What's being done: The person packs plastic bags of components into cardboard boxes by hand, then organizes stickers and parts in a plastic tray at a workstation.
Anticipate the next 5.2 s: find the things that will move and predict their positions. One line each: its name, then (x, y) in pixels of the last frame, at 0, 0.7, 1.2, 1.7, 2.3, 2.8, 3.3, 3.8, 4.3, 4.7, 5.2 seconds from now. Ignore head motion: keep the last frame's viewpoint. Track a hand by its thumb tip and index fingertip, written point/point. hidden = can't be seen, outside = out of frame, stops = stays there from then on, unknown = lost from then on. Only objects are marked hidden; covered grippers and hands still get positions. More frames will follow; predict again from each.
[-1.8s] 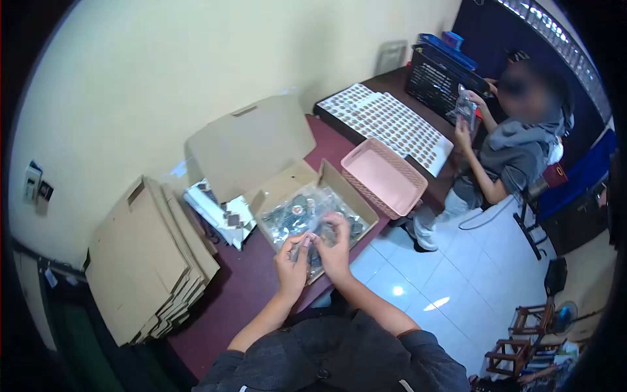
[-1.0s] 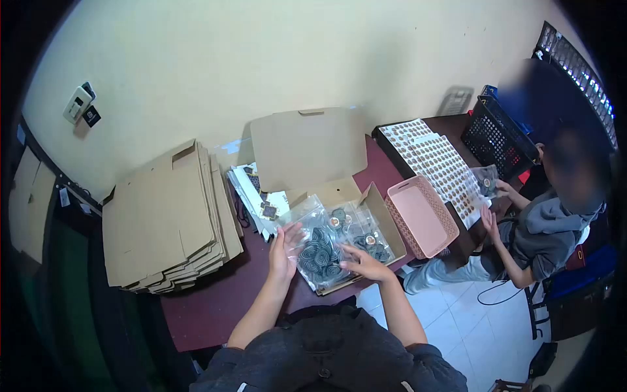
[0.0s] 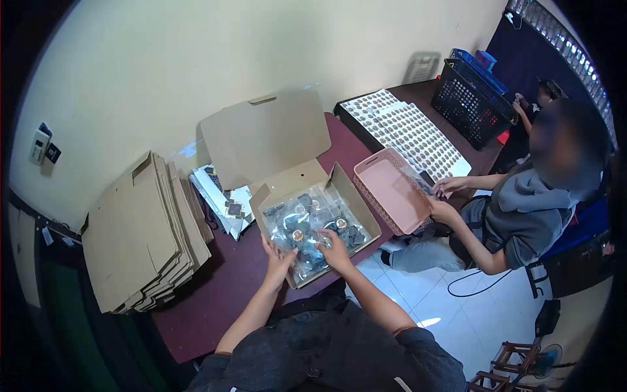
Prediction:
clear zip bag of dark patterned items with round sticker: (419, 186) (419, 186) (419, 186) (438, 160) (461, 135) (417, 155) (348, 234) (283, 245) (288, 231) (314, 240) (381, 253)
left hand: (293, 249)/(271, 232) (353, 228)/(356, 217) (383, 197)/(386, 197) (401, 204)/(400, 208) (407, 191)/(400, 184) (366, 208)/(360, 202) (316, 229)/(317, 229) (314, 235)/(298, 215) (314, 233)/(298, 217) (323, 241)/(305, 223) (345, 227)/(343, 226)
right hand: (315, 245)/(320, 232) (372, 227)/(371, 221) (407, 207)/(404, 201) (412, 199)/(418, 194) (414, 184)/(411, 182) (379, 205)/(377, 202) (341, 230)/(342, 220) (321, 224)/(321, 217) (314, 223)/(314, 217) (320, 228)/(330, 215) (366, 221)/(358, 225)

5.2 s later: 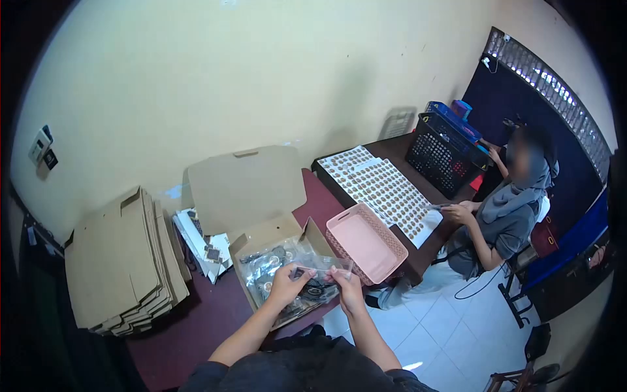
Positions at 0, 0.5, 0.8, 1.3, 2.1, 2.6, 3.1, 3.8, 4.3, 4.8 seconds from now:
clear zip bag of dark patterned items with round sticker: (318, 280) (340, 267) (321, 261) (311, 275) (308, 279) (314, 276) (321, 277) (315, 277) (322, 287) (328, 280)
left hand: (314, 275)/(313, 274) (309, 258)/(298, 238) (330, 269)/(318, 243) (310, 266)/(308, 257) (294, 282)/(290, 276) (293, 273)/(284, 263) (289, 273)/(290, 255) (310, 270)/(316, 263) (305, 280)/(318, 279) (333, 296)/(325, 276)
right hand: (334, 270)/(327, 273) (363, 258)/(351, 254) (329, 261)/(321, 251) (314, 263)/(315, 259) (337, 277)/(324, 276) (343, 276)/(333, 273) (345, 272)/(334, 273) (318, 266)/(333, 247) (342, 270)/(336, 274) (357, 262)/(346, 267)

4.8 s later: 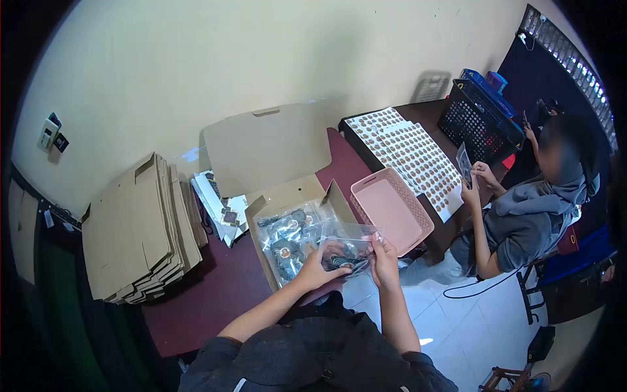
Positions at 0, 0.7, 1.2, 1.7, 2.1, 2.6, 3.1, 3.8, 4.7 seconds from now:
clear zip bag of dark patterned items with round sticker: (346, 251) (339, 250) (329, 244) stops
left hand: (347, 271)/(342, 248) (322, 247)/(318, 243) (243, 223)/(238, 213) (243, 212)/(253, 213) (253, 214)/(254, 210) (249, 216)/(252, 213) (249, 221)/(251, 217) (255, 221)/(258, 219) (239, 223)/(240, 224)
right hand: (377, 237)/(365, 240) (353, 233)/(350, 230) (344, 235)/(341, 220) (333, 214)/(331, 199) (317, 180)/(317, 185) (323, 196)/(315, 192) (321, 185)/(322, 190) (315, 180)/(317, 180) (323, 169)/(320, 163)

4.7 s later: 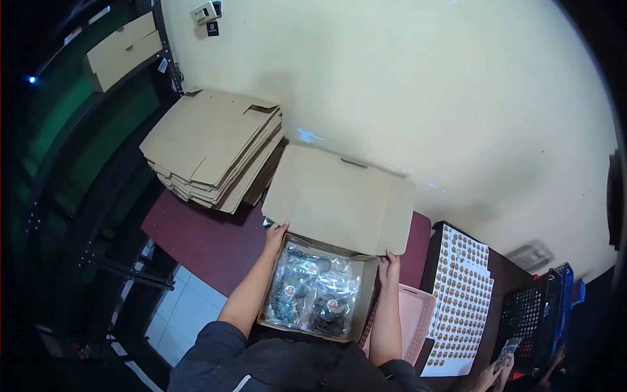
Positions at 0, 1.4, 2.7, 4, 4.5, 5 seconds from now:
brown cardboard box with hinged lid: (319, 285) (322, 288) (327, 256) stops
left hand: (288, 222)/(289, 223) (285, 302)/(274, 278) (275, 267)/(270, 254) (305, 295)/(302, 294) (307, 293)/(305, 293) (301, 287)/(303, 295)
right hand: (390, 250)/(392, 242) (369, 297)/(371, 285) (330, 298)/(323, 287) (322, 302)/(319, 290) stops

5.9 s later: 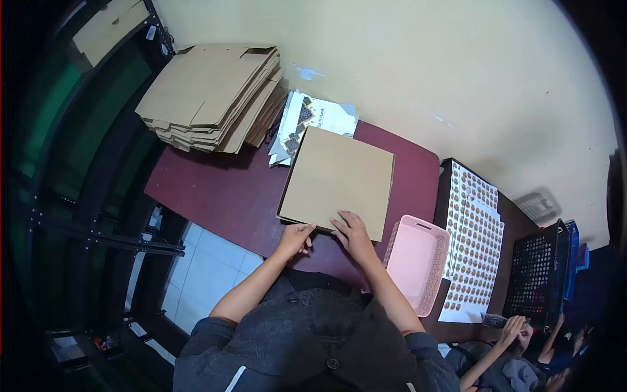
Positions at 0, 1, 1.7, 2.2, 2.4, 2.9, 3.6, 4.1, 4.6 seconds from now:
left hand: (314, 224)/(316, 233) (315, 230)/(314, 229) (308, 223)/(307, 232) (293, 243)/(297, 226) (285, 240)/(291, 223) (275, 239)/(291, 223) (273, 237)/(289, 223) (286, 247)/(301, 224) (296, 250)/(307, 228)
right hand: (336, 234)/(334, 220) (337, 232)/(336, 219) (342, 230)/(337, 233) (342, 228)/(337, 231) (341, 230)/(338, 233) (338, 233)/(336, 233) (342, 228)/(351, 231) (341, 236)/(349, 237) (342, 234)/(345, 236)

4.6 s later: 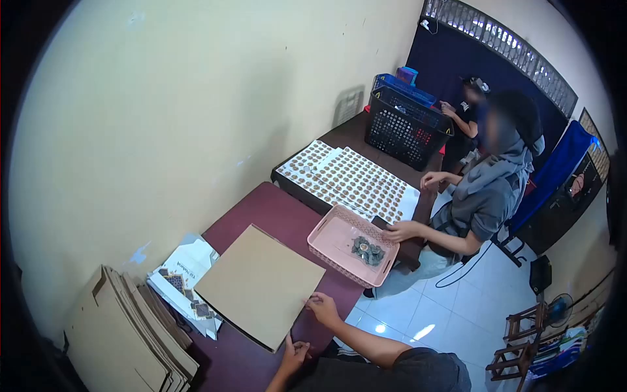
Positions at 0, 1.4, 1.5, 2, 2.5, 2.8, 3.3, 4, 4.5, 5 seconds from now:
left hand: (308, 345)/(288, 330) (303, 341)/(289, 327) (302, 341)/(288, 327) (303, 345)/(280, 328) (308, 341)/(288, 329) (299, 339)/(292, 325) (228, 365)/(229, 360) (278, 356)/(263, 344) (276, 346)/(259, 342) (290, 332)/(275, 329)

